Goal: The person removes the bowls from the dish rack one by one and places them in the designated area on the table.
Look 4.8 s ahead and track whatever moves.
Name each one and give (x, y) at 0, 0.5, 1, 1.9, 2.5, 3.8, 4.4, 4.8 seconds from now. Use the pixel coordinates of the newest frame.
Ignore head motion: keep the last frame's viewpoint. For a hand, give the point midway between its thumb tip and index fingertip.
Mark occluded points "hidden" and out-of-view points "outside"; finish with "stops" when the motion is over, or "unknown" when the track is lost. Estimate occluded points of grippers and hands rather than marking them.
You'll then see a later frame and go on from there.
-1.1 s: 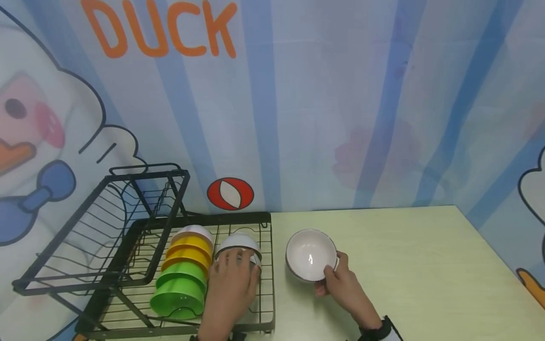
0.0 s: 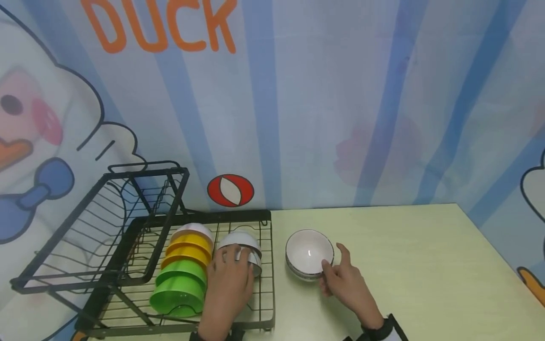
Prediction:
left hand: (251, 252) (249, 256) (249, 262) (250, 270) (250, 268) (248, 263) (242, 253) (237, 251)

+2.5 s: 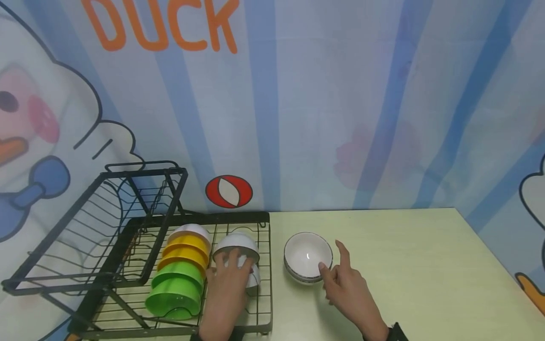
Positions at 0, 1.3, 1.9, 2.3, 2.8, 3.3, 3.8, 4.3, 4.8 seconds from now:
white dark-rimmed bowl with thin line pattern: (237, 274) (238, 271) (237, 264) (235, 261) (233, 261) (239, 265) (250, 264) (257, 266) (266, 268)
left hand: (247, 270) (245, 265) (240, 255) (235, 253) (232, 254) (237, 252) (245, 251) (248, 250) (255, 256)
right hand: (323, 245) (320, 247) (321, 247) (323, 246) (320, 246) (316, 249) (310, 255) (305, 260) (301, 263)

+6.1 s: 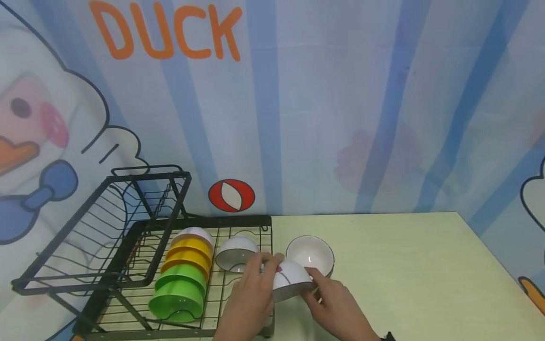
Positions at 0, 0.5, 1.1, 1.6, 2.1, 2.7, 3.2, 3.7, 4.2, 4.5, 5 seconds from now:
white dark-rimmed bowl with thin line pattern: (290, 279) (292, 282) (292, 286) (293, 290) (297, 296) (301, 296) (312, 285) (317, 282) (333, 272) (346, 265) (360, 257)
left hand: (274, 266) (276, 266) (277, 266) (279, 267) (285, 270) (287, 269) (285, 261) (265, 252) (265, 255) stops
right hand: (297, 272) (300, 272) (303, 272) (305, 272) (309, 272) (312, 273) (325, 265) (328, 264) (343, 259) (356, 257) (367, 253)

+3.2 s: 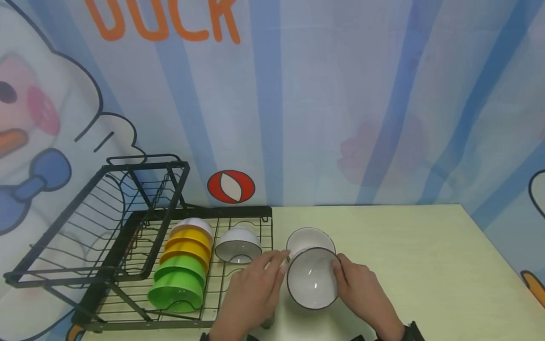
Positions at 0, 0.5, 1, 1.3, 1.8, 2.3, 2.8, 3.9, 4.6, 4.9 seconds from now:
white dark-rimmed bowl with thin line pattern: (313, 278) (317, 274) (334, 265) (347, 258) (362, 250) (368, 248) (368, 250) (362, 256) stops
left hand: (286, 254) (265, 245) (266, 248) (267, 249) (267, 250) (265, 249) (263, 249) (256, 247) stops
right hand: (326, 258) (329, 257) (344, 252) (358, 250) (369, 246) (375, 246) (375, 248) (371, 254) (370, 260) (370, 260)

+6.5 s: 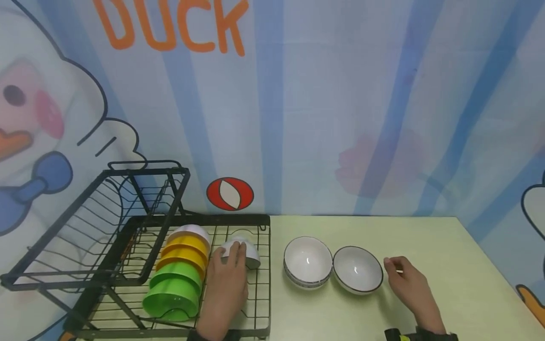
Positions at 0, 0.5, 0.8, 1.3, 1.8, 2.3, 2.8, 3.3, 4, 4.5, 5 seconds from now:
white dark-rimmed bowl: (238, 253) (238, 253) (237, 254) (237, 257) (238, 260) (238, 265) (239, 266) (233, 272) (242, 270) (253, 270) (264, 276)
left hand: (246, 253) (243, 253) (239, 252) (239, 254) (240, 258) (241, 261) (243, 261) (230, 257) (236, 256) (243, 256) (252, 260)
right hand: (377, 250) (377, 250) (376, 250) (375, 250) (375, 250) (372, 248) (374, 248) (374, 247) (370, 247) (351, 251) (316, 264)

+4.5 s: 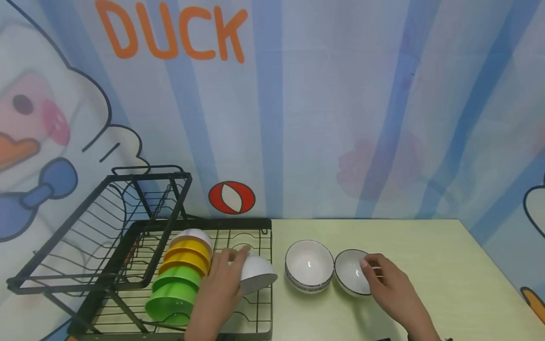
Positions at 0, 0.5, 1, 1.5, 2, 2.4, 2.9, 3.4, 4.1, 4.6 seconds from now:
white dark-rimmed bowl: (255, 273) (265, 279) (273, 283) (281, 290) (283, 292) (287, 294) (292, 296) (298, 299) (312, 290) (329, 277)
left hand: (245, 259) (253, 263) (260, 266) (267, 271) (269, 273) (273, 276) (279, 274) (289, 270) (302, 273) (303, 276)
right hand: (353, 254) (317, 267) (298, 277) (292, 283) (296, 281) (300, 280) (304, 277) (309, 274) (323, 266) (339, 257)

